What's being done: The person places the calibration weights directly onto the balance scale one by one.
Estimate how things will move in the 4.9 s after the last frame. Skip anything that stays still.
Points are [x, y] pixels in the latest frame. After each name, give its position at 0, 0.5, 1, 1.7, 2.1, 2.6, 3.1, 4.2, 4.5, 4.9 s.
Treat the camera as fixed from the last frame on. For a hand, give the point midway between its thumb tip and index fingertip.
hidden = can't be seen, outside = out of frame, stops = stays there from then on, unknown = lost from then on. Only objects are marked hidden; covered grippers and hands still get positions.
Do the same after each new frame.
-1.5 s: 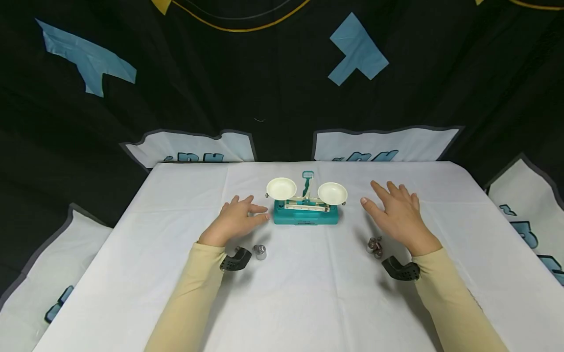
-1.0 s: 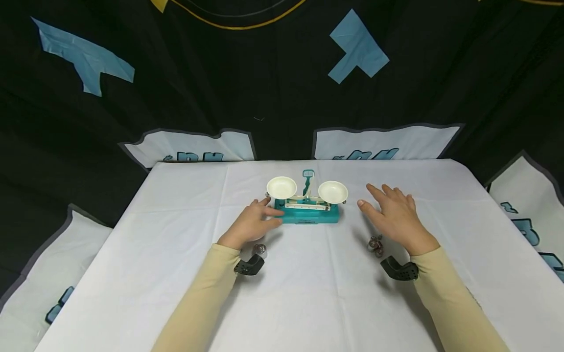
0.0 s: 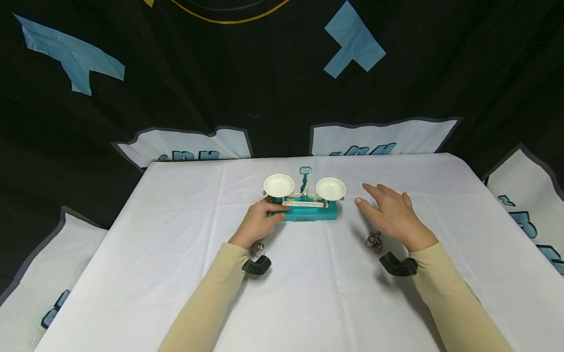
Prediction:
tiny steel calibration weight: hidden hidden [378, 234] [378, 234] [378, 235] [378, 235] [377, 233] [377, 220] [365, 200] [345, 183]
right hand: [353, 192] [355, 192] [366, 199] [369, 226] [370, 231] [370, 231] [368, 233] [367, 219] [359, 199] [338, 184]

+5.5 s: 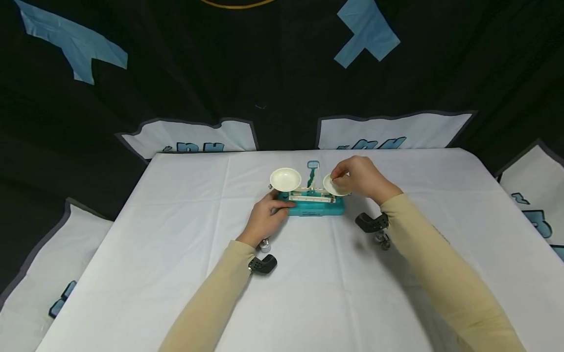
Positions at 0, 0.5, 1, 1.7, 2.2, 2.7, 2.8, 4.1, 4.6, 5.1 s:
right hand: [327, 181] [322, 181] [324, 180] [373, 189] [389, 211] [383, 221] [379, 226] [369, 237] [367, 234] [367, 233]

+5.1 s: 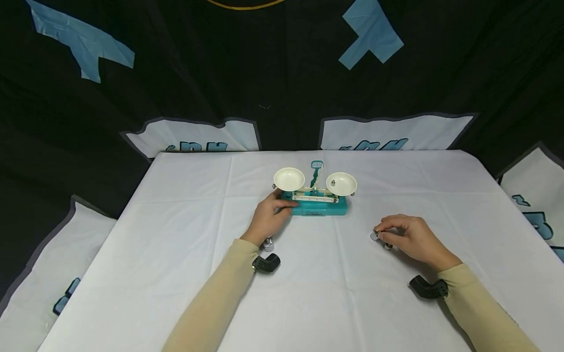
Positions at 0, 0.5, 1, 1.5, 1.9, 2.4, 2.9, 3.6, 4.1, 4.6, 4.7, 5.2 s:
large steel calibration weight: [375, 236] [374, 234] [380, 211] [354, 178] [341, 179] stops
right hand: [369, 233] [371, 232] [375, 210] [349, 176] [336, 175] [333, 178] [331, 177] [355, 170] [389, 193] [386, 222] [384, 225] [377, 232]

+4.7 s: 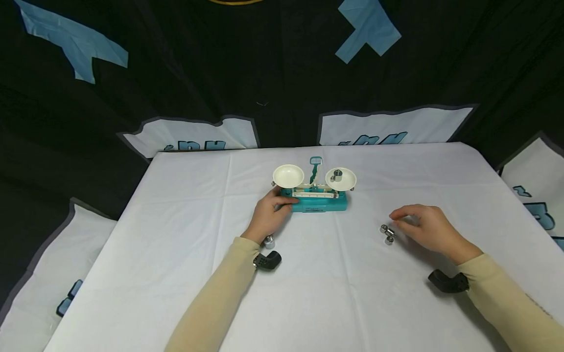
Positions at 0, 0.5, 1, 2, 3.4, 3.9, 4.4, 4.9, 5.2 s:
medium steel calibration weight: [384, 229] [384, 230] [383, 231] [379, 224] [347, 175] [342, 179] stops
right hand: [385, 220] [377, 227] [376, 228] [375, 222] [341, 173] [336, 177] [335, 177] [345, 173] [373, 181]

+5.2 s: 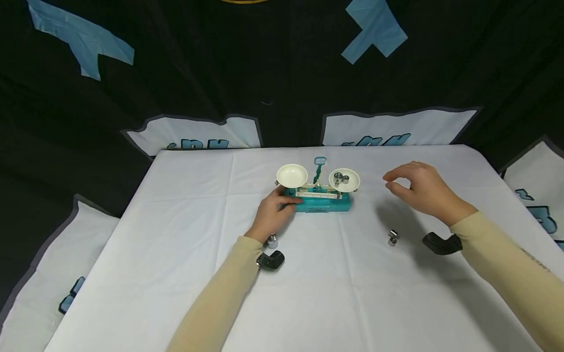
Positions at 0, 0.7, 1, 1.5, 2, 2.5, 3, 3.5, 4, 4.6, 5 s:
small steel calibration weight: [392, 242] [392, 242] [392, 242] [392, 243] [390, 243] [392, 242] [391, 241] [388, 205] [366, 175] [343, 174] [342, 175]
right hand: [378, 181] [394, 222] [390, 233] [385, 238] [383, 240] [385, 240] [385, 240] [382, 204] [361, 173] [338, 170] [336, 172]

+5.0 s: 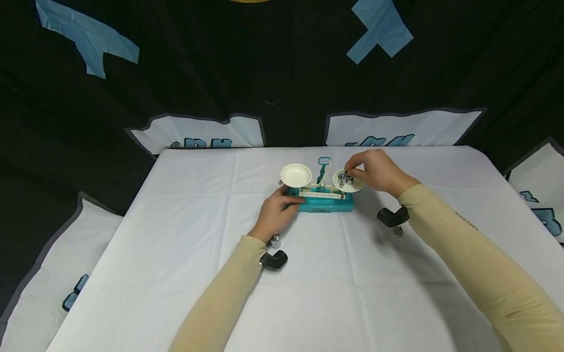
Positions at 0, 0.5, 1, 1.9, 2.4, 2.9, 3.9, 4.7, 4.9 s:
medium steel calibration weight: [398, 231] [398, 231] [398, 231] [398, 231] [398, 231] [398, 231] [395, 231] [389, 232] [386, 233]
right hand: [340, 172] [340, 174] [341, 173] [404, 203] [402, 229] [396, 236] [388, 229] [383, 234] [381, 233]

